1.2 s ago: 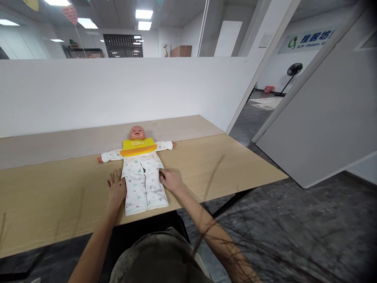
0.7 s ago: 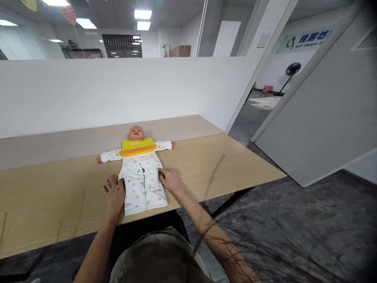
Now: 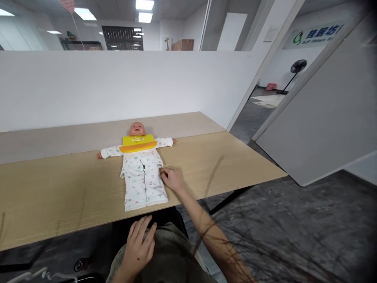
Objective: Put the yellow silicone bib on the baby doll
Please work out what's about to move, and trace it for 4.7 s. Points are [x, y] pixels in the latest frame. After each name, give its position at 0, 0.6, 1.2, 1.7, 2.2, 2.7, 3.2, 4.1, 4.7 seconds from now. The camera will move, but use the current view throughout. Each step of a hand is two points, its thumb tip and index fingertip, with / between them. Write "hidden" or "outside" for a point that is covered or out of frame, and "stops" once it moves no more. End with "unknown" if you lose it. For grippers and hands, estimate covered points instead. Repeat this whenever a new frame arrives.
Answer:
left hand: [146, 236]/[156, 225] [155, 217]/[155, 201] [154, 220]/[153, 204] [154, 214]/[155, 199] [155, 211]/[156, 198] [157, 210]/[154, 201] [156, 210]/[154, 200] [160, 230]/[166, 215] [120, 138]/[120, 136]
right hand: [163, 173]/[160, 174] [163, 173]/[159, 174] [163, 173]/[159, 174] [162, 174]/[159, 174] [163, 174]/[160, 174] [158, 199]/[156, 188] [163, 197]/[158, 192] [171, 196]/[173, 184] [159, 138]/[159, 135]

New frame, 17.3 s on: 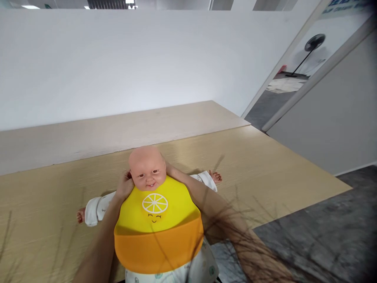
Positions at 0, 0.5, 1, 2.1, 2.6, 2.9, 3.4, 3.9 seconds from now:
left hand: [142, 177]/[141, 174] [135, 174]/[135, 169] [136, 170]/[136, 167] [138, 171]/[137, 167] [138, 172]/[138, 168] [139, 170]/[139, 168] [135, 173]/[133, 169] [134, 162]/[129, 157]

